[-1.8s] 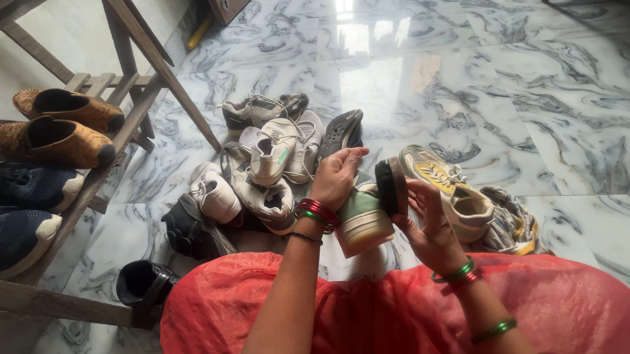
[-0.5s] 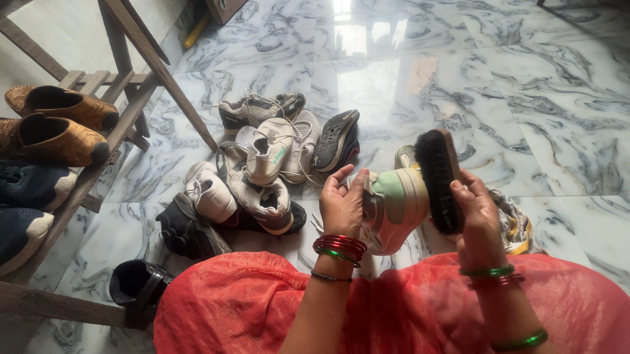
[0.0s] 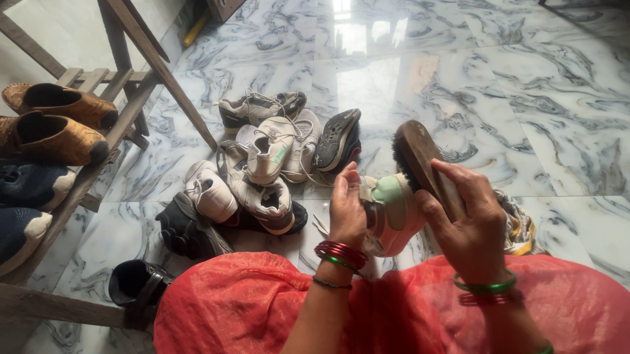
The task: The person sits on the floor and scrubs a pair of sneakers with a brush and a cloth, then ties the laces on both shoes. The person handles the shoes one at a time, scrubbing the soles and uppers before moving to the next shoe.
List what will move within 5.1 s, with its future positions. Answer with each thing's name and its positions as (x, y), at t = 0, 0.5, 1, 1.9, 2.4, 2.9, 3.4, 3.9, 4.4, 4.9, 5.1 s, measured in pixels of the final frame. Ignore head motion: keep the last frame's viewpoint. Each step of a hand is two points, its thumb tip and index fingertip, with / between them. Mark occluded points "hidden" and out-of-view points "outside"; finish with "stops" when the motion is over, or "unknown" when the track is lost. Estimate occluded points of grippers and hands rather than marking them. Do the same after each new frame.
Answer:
cream sneaker with mint heel and yellow lace panel: (390, 211) (375, 211) (370, 201) (370, 212) (368, 211) (359, 194) (353, 189) (345, 187) (338, 187) (333, 189) (334, 191)
wooden shoe brush: (427, 171) (400, 190) (398, 197) (366, 167) (384, 187) (385, 197) (382, 205) (378, 209) (375, 212) (381, 218) (395, 226)
left hand: (351, 170)/(357, 163) (348, 172)/(339, 159) (343, 171)/(325, 157) (345, 172)/(333, 155) (339, 168)/(333, 154) (331, 166)/(325, 154) (319, 166)/(313, 156) (306, 168)/(302, 160) (295, 171)/(293, 164) (291, 178)/(286, 167) (290, 181)/(286, 174)
right hand: (423, 194)/(439, 162) (398, 217)/(406, 179) (396, 234)/(403, 199) (363, 190)/(366, 156) (380, 216)/(387, 184) (377, 225)/(392, 198) (373, 230)/(389, 205) (370, 234)/(385, 209) (371, 239)/(381, 213) (378, 244)/(387, 221) (387, 248)/(398, 223)

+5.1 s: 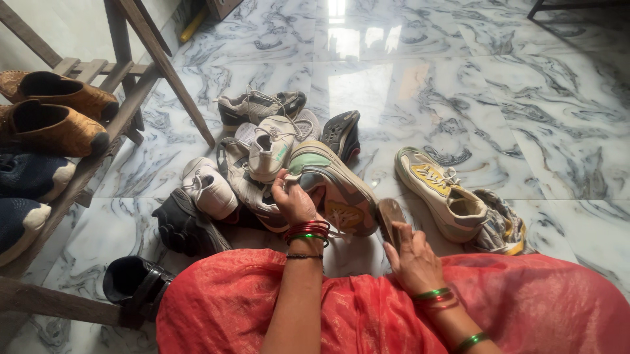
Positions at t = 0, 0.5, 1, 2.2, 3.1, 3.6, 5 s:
cream sneaker with mint heel and yellow lace panel: (335, 189) (330, 175) (339, 180) (330, 175) (357, 188) (360, 196) (379, 234)
wooden shoe brush: (393, 224) (353, 182) (367, 196) (359, 202) (371, 197) (394, 169) (378, 191)
left hand: (291, 177)/(287, 170) (322, 167)/(314, 156) (325, 168)/(316, 158) (320, 167)/(314, 152) (327, 173)/(343, 156) (317, 176)/(352, 164) (381, 209)/(356, 161)
right hand: (385, 245)/(396, 221) (349, 214)/(364, 178) (354, 223)/(374, 193) (359, 235)/(368, 203) (371, 227)/(379, 197) (387, 190)/(398, 163) (383, 207)/(382, 184)

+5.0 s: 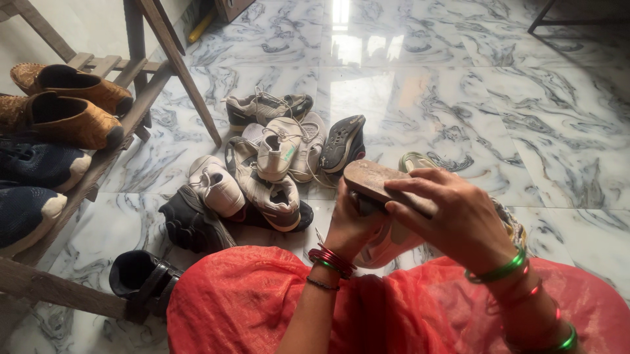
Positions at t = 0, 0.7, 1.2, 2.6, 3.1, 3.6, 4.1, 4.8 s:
cream sneaker with mint heel and yellow lace panel: (386, 234) (387, 232) (386, 224) (326, 187) (312, 195) (312, 199) (325, 208) (331, 212)
wooden shoe brush: (388, 191) (391, 189) (425, 170) (367, 216) (364, 229) (368, 227) (372, 212) (388, 215)
left hand: (388, 210)/(365, 163) (381, 214)/(357, 162) (384, 206)/(357, 162) (342, 178)/(336, 184) (343, 194)/(322, 205) (335, 196)/(327, 223) (331, 205)/(343, 233) (326, 207)/(345, 218)
right hand: (393, 206)/(392, 185) (403, 198)/(398, 181) (428, 177)/(436, 158) (363, 241)/(379, 218) (362, 249)/(376, 229) (364, 246)/(380, 226) (375, 232)/(381, 213) (383, 226)/(394, 212)

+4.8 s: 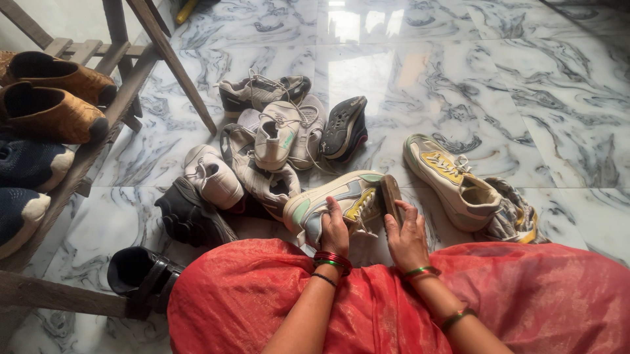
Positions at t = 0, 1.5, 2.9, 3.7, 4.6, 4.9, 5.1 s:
cream sneaker with mint heel and yellow lace panel: (333, 203) (343, 211) (338, 213) (337, 212) (336, 212) (337, 211) (342, 213)
wooden shoe brush: (392, 205) (384, 201) (388, 200) (404, 208) (403, 214) (404, 209) (402, 206)
left hand: (328, 198)/(348, 208) (305, 213)/(327, 205) (307, 207)/(327, 204) (328, 205)/(352, 221) (334, 205)/(354, 232) (318, 205)/(343, 216) (310, 205)/(332, 206)
right hand: (387, 216)/(398, 200) (388, 222)/(394, 201) (390, 220)/(398, 200) (408, 215)/(418, 201) (404, 219)/(416, 207) (408, 213)/(419, 201) (401, 212)/(418, 196)

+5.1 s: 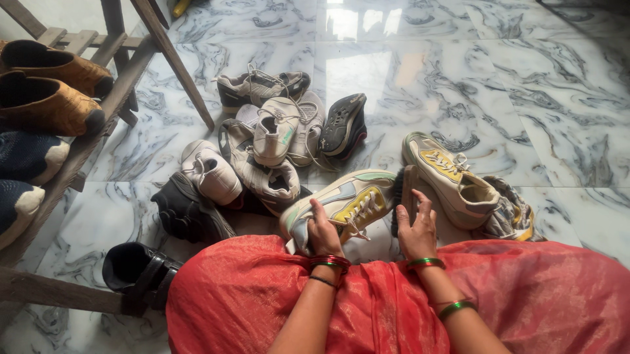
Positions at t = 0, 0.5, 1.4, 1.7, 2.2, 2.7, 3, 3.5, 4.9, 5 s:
cream sneaker with mint heel and yellow lace panel: (341, 207) (351, 203) (346, 203) (346, 204) (348, 203) (352, 199) (356, 196) (361, 192) stops
wooden shoe brush: (405, 200) (414, 210) (419, 207) stops
grey and yellow patterned cloth: (510, 209) (510, 209) (510, 209) (502, 196) (514, 180) (475, 143) (463, 161) (451, 183) (484, 209) (482, 209)
left hand: (309, 200)/(331, 201) (303, 203)/(323, 196) (307, 199)/(324, 196) (308, 200)/(324, 198) (314, 196)/(333, 197) (336, 193)/(351, 218) (355, 199)/(365, 217) (360, 196)/(368, 216) (373, 215)/(363, 230) (384, 233)/(363, 238)
right hand: (400, 207)/(417, 191) (406, 213)/(426, 201) (488, 177)/(495, 165) (501, 197)/(506, 188) (509, 180)/(521, 183) (473, 161)/(481, 155) (461, 163)/(462, 164) (428, 183)/(439, 177) (414, 216)/(426, 203) (426, 196)/(434, 186)

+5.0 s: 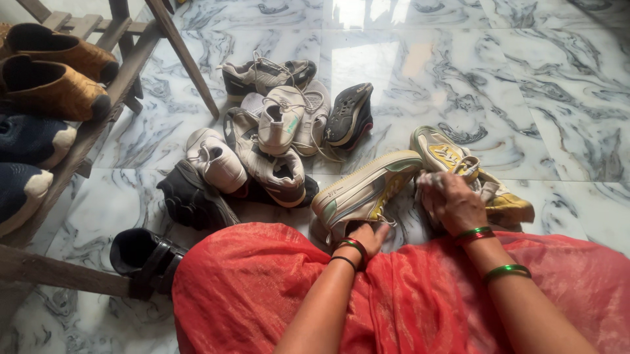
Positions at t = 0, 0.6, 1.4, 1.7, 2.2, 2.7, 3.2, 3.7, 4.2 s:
cream sneaker with mint heel and yellow lace panel: (366, 190) (365, 189) (376, 186) (377, 186) (379, 185) (378, 183) (365, 196) (378, 187) (369, 197)
grey and yellow patterned cloth: (487, 202) (475, 197) (377, 201) (383, 200) (385, 203) (385, 202) (394, 194) (383, 201) (391, 189)
left hand: (387, 227)/(366, 231) (340, 198)/(324, 173) (329, 206)/(316, 196) (329, 208)/(316, 197) (329, 207)/(316, 196) (329, 206)/(316, 196) (347, 212)/(316, 196) (330, 212)/(314, 195) (346, 213)/(316, 196)
right hand: (431, 190)/(438, 180) (421, 188)/(426, 171) (343, 204)/(325, 191) (337, 208)/(323, 197) (336, 203)/(324, 196) (338, 200)/(327, 195) (365, 182)/(352, 173) (341, 200)/(332, 189) (377, 175)/(367, 169)

